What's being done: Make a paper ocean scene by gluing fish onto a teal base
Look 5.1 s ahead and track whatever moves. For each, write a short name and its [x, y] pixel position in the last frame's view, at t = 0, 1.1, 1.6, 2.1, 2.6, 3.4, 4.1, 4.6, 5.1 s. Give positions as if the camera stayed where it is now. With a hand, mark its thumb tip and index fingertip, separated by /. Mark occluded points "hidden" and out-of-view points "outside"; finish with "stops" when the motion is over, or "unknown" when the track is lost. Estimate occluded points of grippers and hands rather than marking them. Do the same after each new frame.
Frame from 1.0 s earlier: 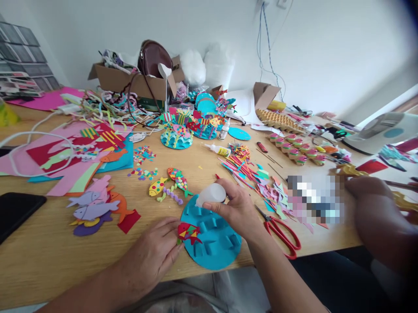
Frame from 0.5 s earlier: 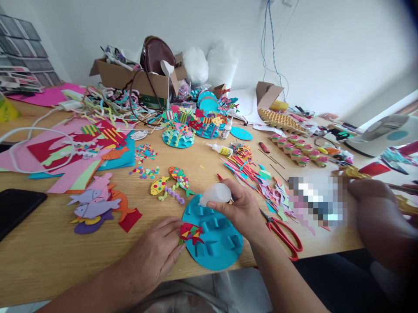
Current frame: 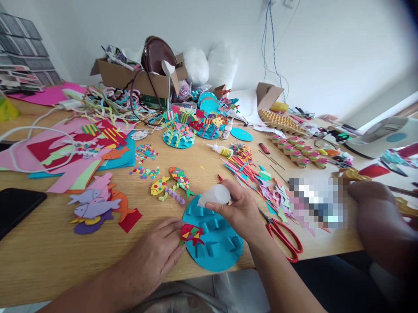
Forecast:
translucent white glue bottle: [216, 196] [216, 196] [220, 196] [216, 196] [217, 194] [224, 192] [240, 192] [235, 194] [236, 195]
right hand: [203, 201]/[217, 201] [206, 204]/[217, 201] [208, 203]/[218, 200] [206, 204]/[216, 200] [207, 202]/[218, 199] [215, 199]/[223, 194] [230, 197]/[238, 195] [222, 199]/[232, 195] [223, 200]/[233, 196]

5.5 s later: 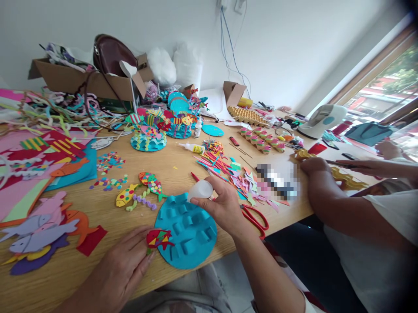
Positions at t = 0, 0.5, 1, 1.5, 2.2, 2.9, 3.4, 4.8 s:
translucent white glue bottle: [201, 191] [203, 191] [201, 192] [200, 192] [210, 186] [213, 186] [220, 186] [190, 142]
red paper fish with green spiral stem: [159, 238] [159, 238] [158, 238] [158, 238] [158, 237] [157, 239] [157, 238] [130, 183]
left hand: [156, 255]/[170, 239] [155, 255]/[169, 239] [155, 256]/[167, 240] [156, 253]/[167, 239] [156, 255]/[166, 240] [154, 257]/[162, 246] [157, 257]/[159, 250] [142, 196]/[128, 219]
right hand: [188, 197]/[201, 194] [190, 197]/[202, 195] [189, 198]/[200, 196] [189, 198]/[200, 194] [206, 187]/[211, 186] [213, 182]/[216, 177] [223, 181]/[224, 178] [189, 152]/[188, 147]

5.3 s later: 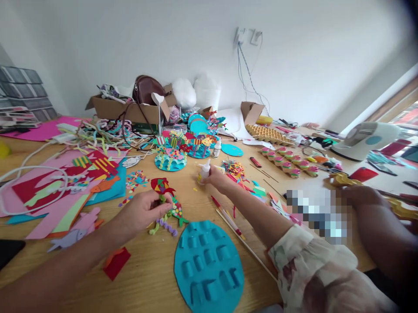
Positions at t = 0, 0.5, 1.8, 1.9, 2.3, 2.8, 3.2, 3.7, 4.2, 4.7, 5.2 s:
red paper fish with green spiral stem: [161, 186] [151, 183] [112, 193] [117, 198] [127, 203] [140, 211] stops
yellow paper fish with purple spiral stem: [149, 218] [149, 218] [149, 218] [149, 218] [149, 218] [149, 218] [154, 210] [157, 194] [173, 231] stops
orange paper fish with green spiral stem: [168, 200] [168, 200] [168, 200] [168, 200] [168, 200] [166, 197] [172, 187] [176, 203] [169, 201] [172, 197] [160, 172]
green dotted paper fish with spiral stem: [176, 209] [176, 209] [176, 209] [176, 209] [176, 209] [172, 196] [169, 186] [177, 173] [166, 172] [175, 174] [208, 172]
left hand: [172, 204]/[171, 210] [166, 203]/[161, 207] [131, 217]/[131, 216] [133, 221]/[131, 224] [134, 226]/[117, 242] [138, 220]/[126, 234] [149, 216]/[156, 214] [142, 196]/[149, 198] [161, 204]/[163, 203] [155, 214]/[161, 210] [154, 202]/[157, 202]
right hand: [199, 182]/[202, 171] [209, 184]/[208, 175] [178, 208]/[178, 209] [180, 212]/[182, 211] [184, 203]/[183, 201] [167, 213]/[164, 212] [168, 204]/[166, 204] [178, 185]/[172, 185] [166, 190]/[164, 190] [178, 190]/[183, 188] [205, 189]/[210, 190]

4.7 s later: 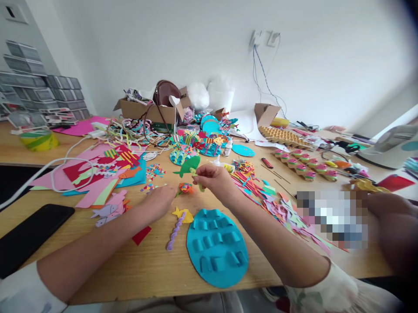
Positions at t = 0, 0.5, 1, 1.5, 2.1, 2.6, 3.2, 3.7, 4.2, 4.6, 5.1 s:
orange paper fish with green spiral stem: [185, 188] [177, 164] [180, 173] [204, 177] [237, 180] [214, 192] [217, 187] [219, 185] [220, 185] [209, 181] [201, 191]
green dotted paper fish with spiral stem: [190, 164] [220, 164] [246, 185] [254, 191] [261, 194] [244, 203] [240, 207] [242, 196] [246, 194] [241, 193] [233, 190]
left hand: [170, 199]/[176, 198] [171, 188]/[173, 189] [201, 201]/[195, 201] [216, 206]/[215, 204] [209, 203]/[207, 207] [212, 209]/[207, 217] [214, 216]/[209, 218] [216, 220]/[212, 219] [220, 220]/[214, 217] [211, 217]/[206, 216] [206, 221]/[201, 219]
right hand: [193, 178]/[197, 177] [217, 176]/[221, 180] [232, 204]/[235, 202] [222, 212]/[228, 210] [220, 198]/[225, 201] [210, 206]/[214, 210] [212, 209]/[220, 214] [212, 217]/[220, 212] [211, 210]/[216, 208] [222, 212]/[221, 205] [226, 211]/[230, 209]

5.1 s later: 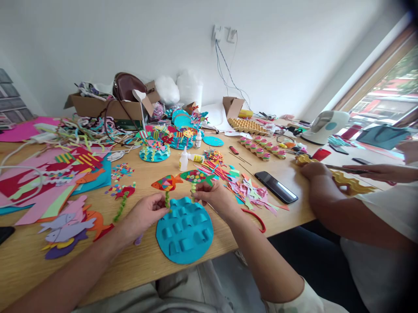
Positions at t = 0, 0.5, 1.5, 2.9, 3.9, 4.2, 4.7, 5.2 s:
orange paper fish with green spiral stem: [167, 183] [164, 185] [167, 188] [177, 192] [175, 188] [172, 184] [176, 189] [176, 188]
green dotted paper fish with spiral stem: [195, 177] [199, 184] [194, 192] [193, 193] [192, 196] stops
left hand: [173, 210]/[170, 209] [172, 208]/[170, 207] [165, 208]/[160, 206] [170, 208]/[172, 206] [168, 206]/[171, 206] [167, 204]/[166, 209] [168, 207]/[172, 207] [168, 207]/[171, 210]
right hand: [189, 196]/[194, 194] [194, 198]/[197, 197] [192, 201]/[187, 200] stops

